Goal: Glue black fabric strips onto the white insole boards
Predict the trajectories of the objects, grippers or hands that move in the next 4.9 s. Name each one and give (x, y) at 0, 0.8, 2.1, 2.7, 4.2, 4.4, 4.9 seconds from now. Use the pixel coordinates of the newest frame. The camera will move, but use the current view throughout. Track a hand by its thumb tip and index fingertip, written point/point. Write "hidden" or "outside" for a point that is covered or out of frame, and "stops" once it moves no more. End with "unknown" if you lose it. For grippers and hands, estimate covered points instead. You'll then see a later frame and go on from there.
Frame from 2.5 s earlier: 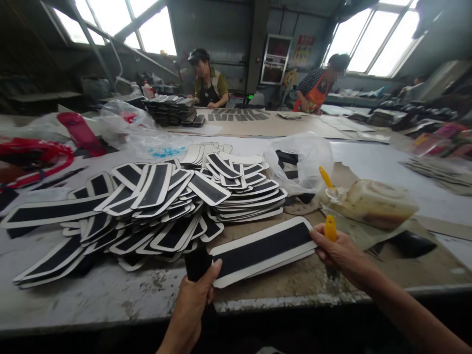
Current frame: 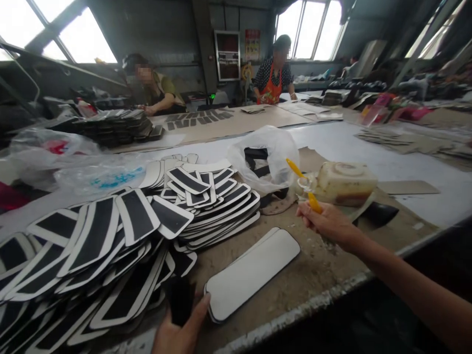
yellow-handled glue brush: (311, 199) (252, 271) (266, 280) (248, 294) (294, 350) (302, 336) (296, 315)
bunch of black fabric strips: (180, 300) (194, 309) (194, 306) (195, 309) outside outside outside
left hand: (206, 293)/(196, 293) (210, 302)/(211, 339) (210, 300)/(211, 342) (209, 305)/(213, 344) outside (269, 344)/(282, 353) outside
right hand: (298, 202)/(300, 215) (240, 262)/(244, 270) (253, 274)/(254, 285) (235, 284)/(237, 297) (259, 340)/(268, 350) (268, 319)/(277, 333) (269, 298)/(281, 315)

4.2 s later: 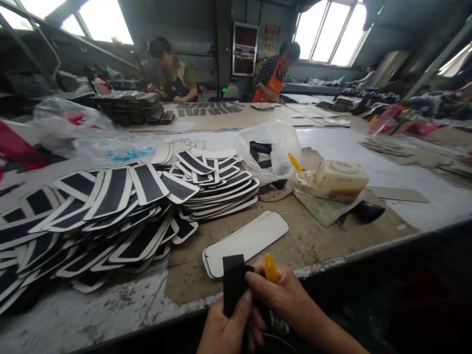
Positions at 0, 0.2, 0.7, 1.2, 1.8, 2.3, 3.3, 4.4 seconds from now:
yellow-handled glue brush: (273, 283) (281, 279) (278, 269) (295, 231) (229, 239) (226, 241) (285, 217) (280, 215)
bunch of black fabric strips: (235, 285) (238, 289) (240, 300) (183, 327) (195, 273) (193, 268) (200, 258) (202, 254)
black fabric strip: hidden (251, 264) (256, 264) (285, 239) (243, 253) (242, 251) (245, 244) (242, 244)
left hand: (258, 288)/(264, 315) (254, 281)/(263, 295) (262, 296)/(268, 316) (214, 318)/(205, 342) (211, 263)/(207, 275) (211, 258)/(202, 277) (218, 258)/(206, 284) (220, 256)/(205, 283)
right hand: (247, 272)/(253, 285) (256, 264)/(261, 279) (258, 254)/(266, 270) (271, 221)/(274, 233) (224, 255)/(231, 256) (221, 253)/(225, 254) (267, 222)/(273, 221) (263, 222)/(270, 219)

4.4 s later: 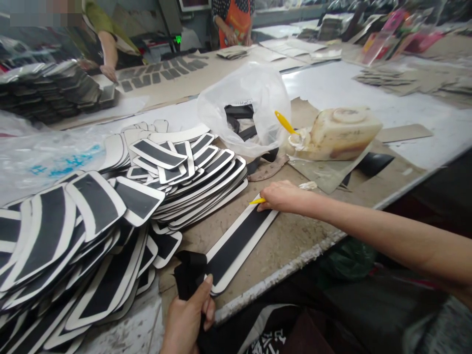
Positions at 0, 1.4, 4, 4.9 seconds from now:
yellow-handled glue brush: (277, 196) (310, 205) hidden (307, 234)
bunch of black fabric strips: (191, 277) (160, 329) (161, 330) (137, 340)
white insole board: (240, 241) (245, 250) (246, 266) (229, 283)
black fabric strip: (240, 241) (245, 249) (246, 266) (229, 282)
left hand: (214, 272)/(204, 311) (180, 303)/(185, 318) (172, 310)/(174, 314) (185, 307)/(178, 339)
right hand: (259, 210)/(266, 203) (280, 203)/(293, 206) unknown

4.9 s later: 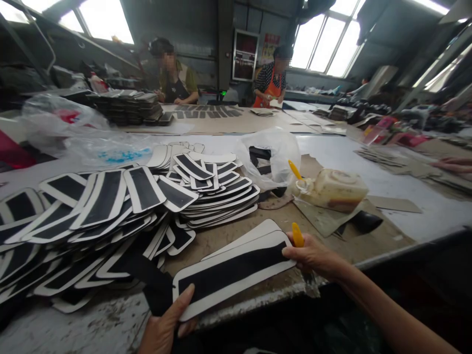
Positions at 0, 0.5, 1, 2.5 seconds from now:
yellow-handled glue brush: (302, 251) (300, 250) (296, 250) (286, 225)
bunch of black fabric strips: (158, 293) (161, 291) (159, 296) (157, 278)
white insole board: (235, 274) (239, 272) (238, 274) (233, 257)
black fabric strip: (235, 273) (239, 271) (238, 273) (234, 256)
left hand: (198, 282)/(183, 310) (197, 284)/(191, 302) (197, 288)/(188, 309) (191, 268)/(182, 306)
right hand: (281, 249)/(287, 251) (280, 242)/(291, 257) (276, 246)/(283, 256) (269, 215)/(273, 229)

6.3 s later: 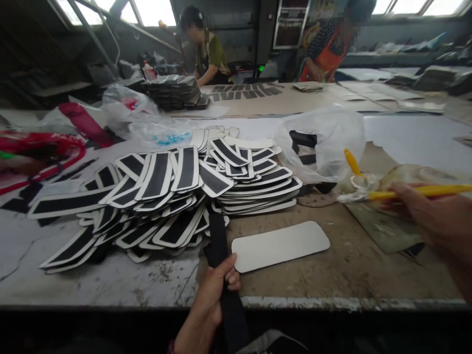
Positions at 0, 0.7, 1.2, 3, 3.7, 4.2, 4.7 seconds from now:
yellow-handled glue brush: (402, 194) (287, 248) (293, 246) hidden (361, 268) (328, 270) (265, 238)
bunch of black fabric strips: (221, 258) (221, 260) (220, 257) hidden hidden (213, 272) (219, 261)
black fabric strip: hidden hidden hidden hidden (317, 256) (312, 293) (277, 261)
left hand: (240, 253)/(229, 266) (237, 256)/(231, 272) (237, 256)/(231, 279) unknown
right hand: (390, 181)/(374, 190) (279, 242)/(281, 245) (286, 243)/(285, 245) unknown

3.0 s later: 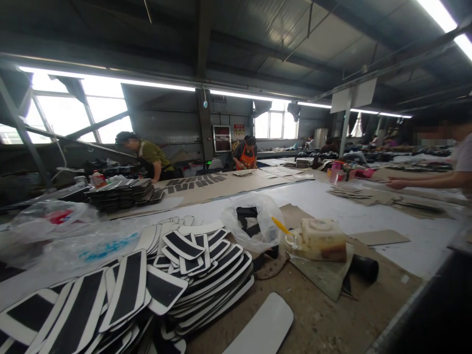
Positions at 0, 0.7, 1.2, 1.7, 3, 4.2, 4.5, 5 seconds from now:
yellow-handled glue brush: hidden (290, 327) (282, 350) (231, 347) (286, 295) (283, 301) stops
black fabric strip: hidden (262, 335) outside outside outside outside outside outside

